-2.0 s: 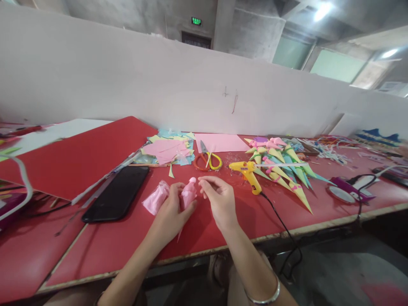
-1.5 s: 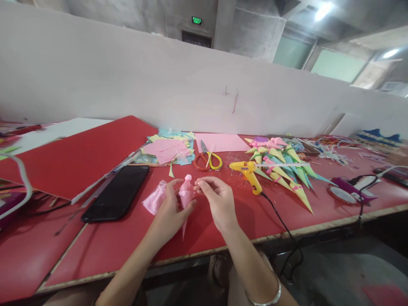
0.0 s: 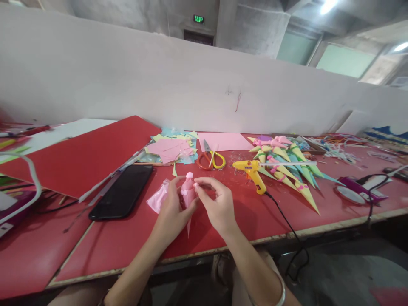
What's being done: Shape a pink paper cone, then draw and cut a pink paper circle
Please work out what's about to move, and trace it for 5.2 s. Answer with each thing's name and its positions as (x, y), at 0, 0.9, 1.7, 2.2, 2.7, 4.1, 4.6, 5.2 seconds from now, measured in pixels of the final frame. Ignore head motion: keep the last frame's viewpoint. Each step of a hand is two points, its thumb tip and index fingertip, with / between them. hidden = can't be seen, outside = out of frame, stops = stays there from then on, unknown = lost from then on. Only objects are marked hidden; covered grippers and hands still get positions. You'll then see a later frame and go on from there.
pink paper ice cream cone: (189, 196) (187, 195) (186, 195) (186, 195) (186, 195) (199, 192) (203, 198) (194, 194)
plastic bag of pink clay: (158, 197) (158, 197) (158, 197) (158, 197) (158, 197) (158, 197) (173, 192) (182, 197)
left hand: (195, 196)/(187, 179) (196, 198)/(185, 175) (196, 198)/(186, 175) (194, 198)/(189, 175) (194, 198)/(191, 175) (192, 193)/(181, 165) (174, 195)/(174, 194) (191, 203)/(188, 184)
right hand: (198, 186)/(192, 182) (191, 193)/(185, 191) (191, 193)/(191, 189) (189, 196)/(192, 194) (189, 197)/(192, 196) (198, 184)/(201, 174) (201, 189)/(203, 181) (189, 193)/(182, 187)

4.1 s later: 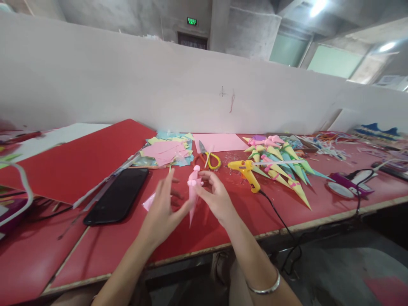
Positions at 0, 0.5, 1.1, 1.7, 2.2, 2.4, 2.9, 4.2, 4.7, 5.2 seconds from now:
plastic bag of pink clay: (150, 201) (168, 195) (176, 200) (179, 200) (180, 199) (179, 199) (177, 198) (162, 192) (152, 200) (152, 200)
left hand: (187, 195)/(176, 169) (169, 198)/(169, 197) (187, 205)/(183, 187) (187, 206)/(186, 195) (187, 207)/(187, 193) (186, 207)/(185, 193) (183, 205)/(184, 178) (170, 199)/(160, 180) (193, 202)/(187, 187) (186, 192)/(184, 178)
right hand: (192, 186)/(196, 176) (196, 191)/(198, 183) (183, 195)/(177, 190) (182, 201)/(177, 198) (184, 201)/(180, 202) (185, 200)/(179, 199) (180, 202)/(176, 197) (200, 179)/(198, 180) (205, 177)/(199, 173) (206, 177)/(201, 172)

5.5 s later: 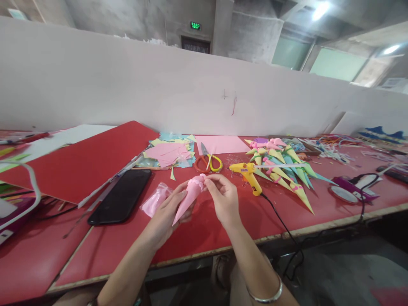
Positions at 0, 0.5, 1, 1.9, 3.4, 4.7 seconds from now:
pink paper ice cream cone: (189, 196) (188, 196) (186, 196) (186, 196) (183, 194) (187, 207)
plastic bag of pink clay: (155, 201) (155, 201) (155, 201) (155, 201) (155, 201) (162, 195)
left hand: (189, 190)/(196, 184) (196, 195)/(199, 197) (189, 186)/(193, 204) (190, 186)/(193, 207) (186, 192)/(194, 184) (168, 199)/(162, 188)
right hand: (207, 180)/(204, 180) (196, 190)/(189, 186) (196, 188)/(191, 184) (193, 190)/(188, 188) (188, 198)/(188, 198) (195, 197)/(192, 199)

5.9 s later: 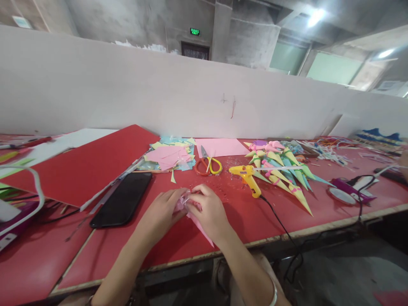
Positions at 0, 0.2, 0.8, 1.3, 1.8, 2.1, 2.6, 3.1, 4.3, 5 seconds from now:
pink paper ice cream cone: (198, 224) (198, 224) (198, 224) (198, 224) (196, 206) (192, 199) (189, 193) (188, 198) stops
plastic bag of pink clay: (182, 202) (181, 203) (167, 198) (159, 202) stops
left hand: (186, 205)/(188, 195) (188, 203)/(188, 194) (168, 200)/(164, 185) (200, 206)/(189, 200) (196, 209)/(187, 189) (191, 204)/(191, 191) (189, 199)/(181, 181) (192, 203)/(187, 195) (195, 202)/(194, 192) (194, 202)/(192, 187)
right hand: (187, 204)/(183, 204) (187, 201)/(182, 203) (205, 182)/(200, 188) (203, 184)/(200, 184) (207, 180)/(207, 191) (204, 184)/(202, 179) (205, 184)/(202, 182) (202, 187)/(199, 185) (190, 197)/(198, 176) (188, 199)/(193, 175)

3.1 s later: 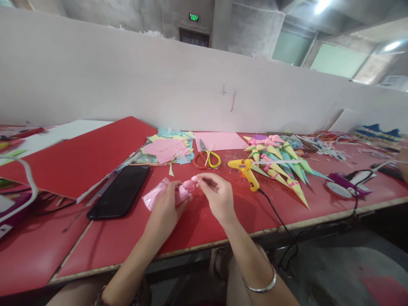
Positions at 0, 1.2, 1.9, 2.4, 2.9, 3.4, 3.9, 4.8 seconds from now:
pink paper ice cream cone: (184, 191) (185, 191) (183, 191) (191, 189) (190, 194) (195, 194) (197, 188) (196, 181)
left hand: (189, 196)/(184, 188) (193, 195)/(192, 185) (191, 195)/(190, 180) (140, 198)/(138, 183) (108, 200)/(93, 192) (107, 198)/(85, 190) (184, 195)/(187, 191) (199, 193)/(201, 191)
right hand: (200, 180)/(197, 178) (187, 190)/(195, 169) (185, 192)/(191, 168) (193, 184)/(194, 173) (191, 187)/(191, 175) (190, 188)/(190, 177) (193, 184)/(197, 171) (192, 186)/(193, 179)

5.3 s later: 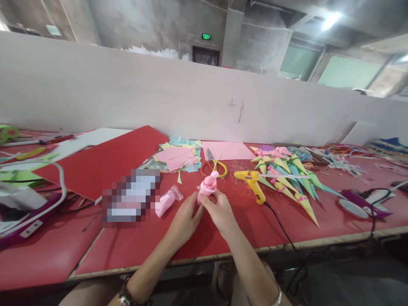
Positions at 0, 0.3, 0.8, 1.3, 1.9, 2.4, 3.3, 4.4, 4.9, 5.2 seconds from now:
pink paper ice cream cone: (206, 190) (205, 191) (205, 189) (205, 192) (206, 189) (206, 194) (205, 200) (208, 193) (203, 189) (205, 189)
left hand: (206, 203)/(209, 198) (205, 203)/(212, 197) (207, 203)/(210, 203) (211, 208)/(208, 224) (209, 206)/(208, 216) (208, 212)/(212, 217) (203, 218)/(202, 233) (201, 210)/(196, 232) (198, 208)/(194, 226) (200, 208)/(194, 227)
right hand: (199, 195)/(197, 189) (196, 198)/(195, 189) (198, 197)/(195, 190) (202, 199)/(195, 196) (201, 198)/(197, 195) (202, 203)/(199, 199) (201, 210)/(198, 206) (200, 206)/(197, 208) (195, 204)/(191, 202) (197, 203)/(191, 203)

